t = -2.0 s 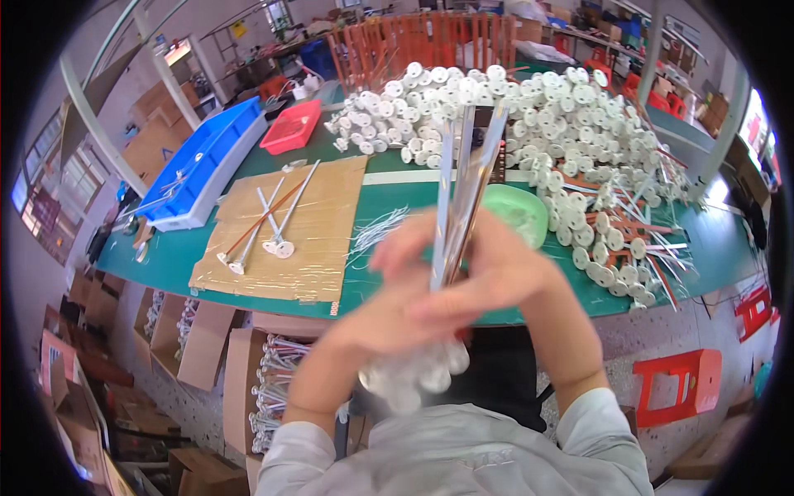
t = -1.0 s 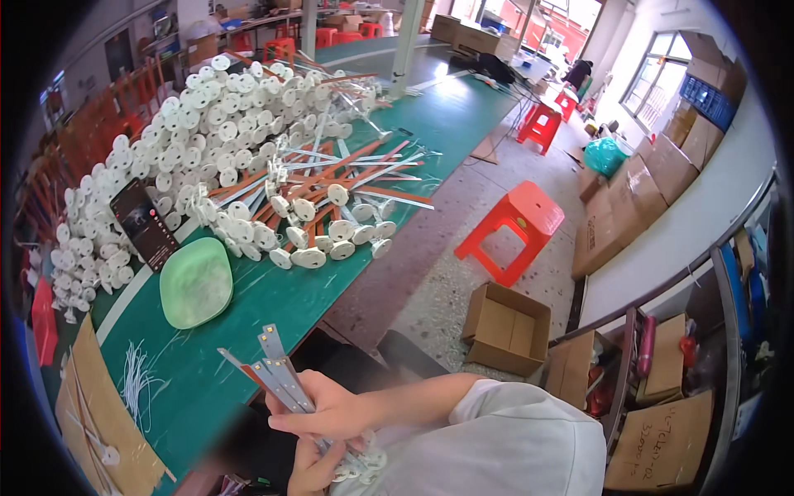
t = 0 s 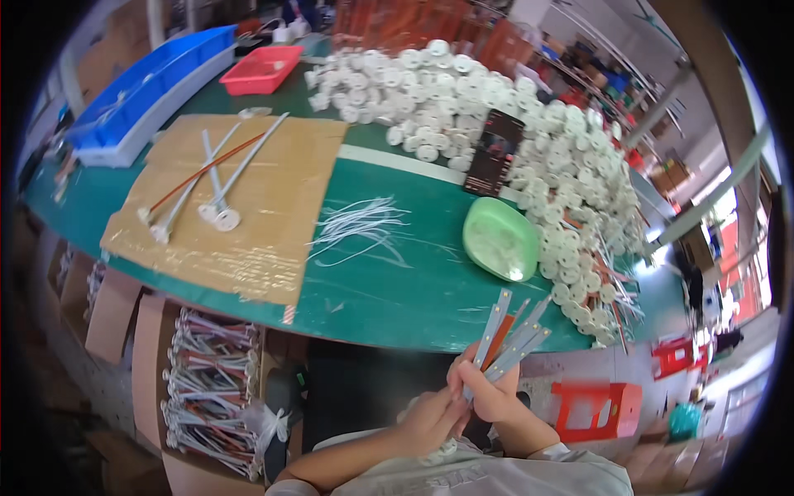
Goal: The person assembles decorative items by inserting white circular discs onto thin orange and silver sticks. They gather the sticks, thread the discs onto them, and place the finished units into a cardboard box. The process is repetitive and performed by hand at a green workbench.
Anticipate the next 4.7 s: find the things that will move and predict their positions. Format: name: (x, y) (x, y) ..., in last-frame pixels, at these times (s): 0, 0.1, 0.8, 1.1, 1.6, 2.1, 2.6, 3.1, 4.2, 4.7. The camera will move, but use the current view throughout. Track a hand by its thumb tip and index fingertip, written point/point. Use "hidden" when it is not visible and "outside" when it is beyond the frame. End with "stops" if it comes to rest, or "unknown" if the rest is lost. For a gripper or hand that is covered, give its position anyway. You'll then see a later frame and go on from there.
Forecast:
bundle of silver and orange sticks with white discs: (478, 378) (461, 370) (320, 342) (335, 343) (424, 375) (469, 393) (457, 385) (450, 379) (441, 376) (449, 381)
white twist tie: hidden hidden (348, 257) (356, 267) (408, 362) (455, 395) (449, 393) (444, 391) (453, 389) (449, 398)
left hand: (459, 400)/(463, 410) (450, 394)/(456, 403) (323, 357)/(349, 359) (337, 359)/(362, 362) (421, 391)/(430, 354) (471, 397)/(481, 390) (464, 396)/(465, 378) (452, 386)/(462, 381) (441, 381)/(451, 374) (449, 387)/(452, 390)
right hand: (463, 365)/(460, 368) (444, 360)/(443, 359) (378, 250)/(379, 240) (383, 262)/(383, 254) (455, 370)/(452, 368) (484, 413)/(487, 402) (472, 413)/(469, 399) (459, 385)/(460, 388) (460, 396)/(476, 380) (455, 402)/(467, 388)

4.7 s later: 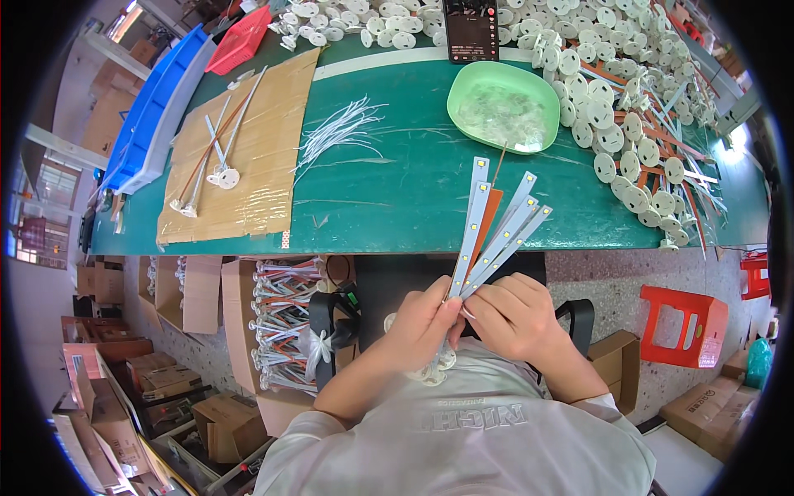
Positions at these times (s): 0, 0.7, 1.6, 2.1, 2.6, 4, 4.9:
bundle of silver and orange sticks with white discs: (462, 289) (467, 305) (467, 307) (473, 305) (471, 307) (483, 307) (208, 295)
white twist tie: (464, 310) (477, 317) (468, 317) (472, 320) (476, 323) hidden hidden
left hand: (457, 297)/(469, 301) (467, 317)/(463, 298) (464, 327)/(460, 311) (464, 324)/(467, 310) (462, 327)/(464, 323) (479, 326)/(484, 294) (185, 300)/(219, 306)
right hand: (471, 316)/(478, 300) (479, 306)/(469, 310) (476, 323)/(476, 316) (467, 325)/(465, 315) (476, 328)/(476, 320) (484, 324)/(487, 303) (331, 238)/(332, 220)

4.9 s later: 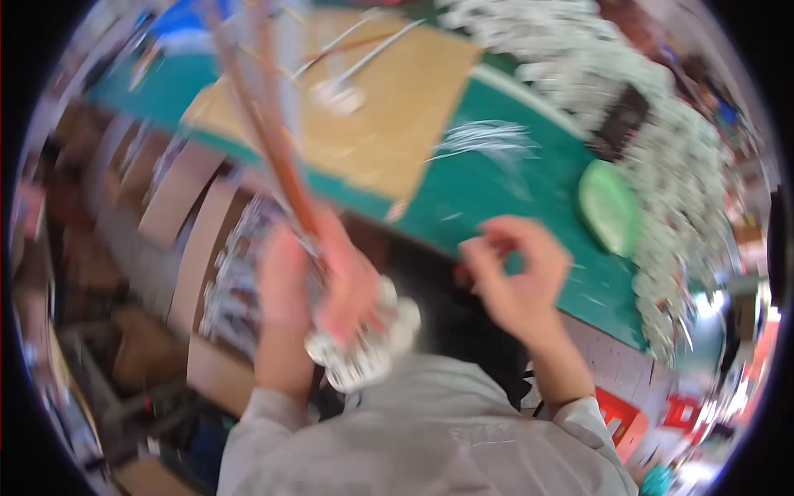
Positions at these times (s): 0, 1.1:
bundle of silver and orange sticks with white discs: (316, 242) (268, 255)
left hand: (264, 229)/(328, 265) (268, 257)/(270, 254)
right hand: (472, 246)/(488, 231) (499, 227)/(512, 237)

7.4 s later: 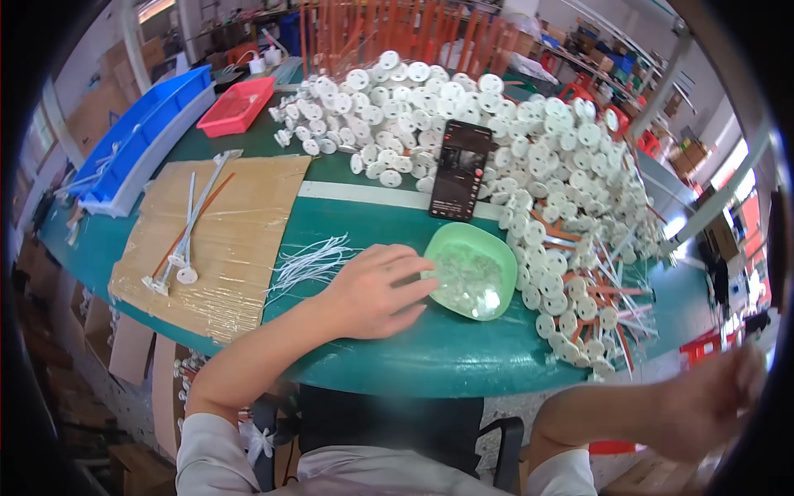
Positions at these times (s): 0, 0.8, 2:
left hand: (416, 299)/(431, 282) (418, 383)/(437, 368) (515, 412)/(519, 410)

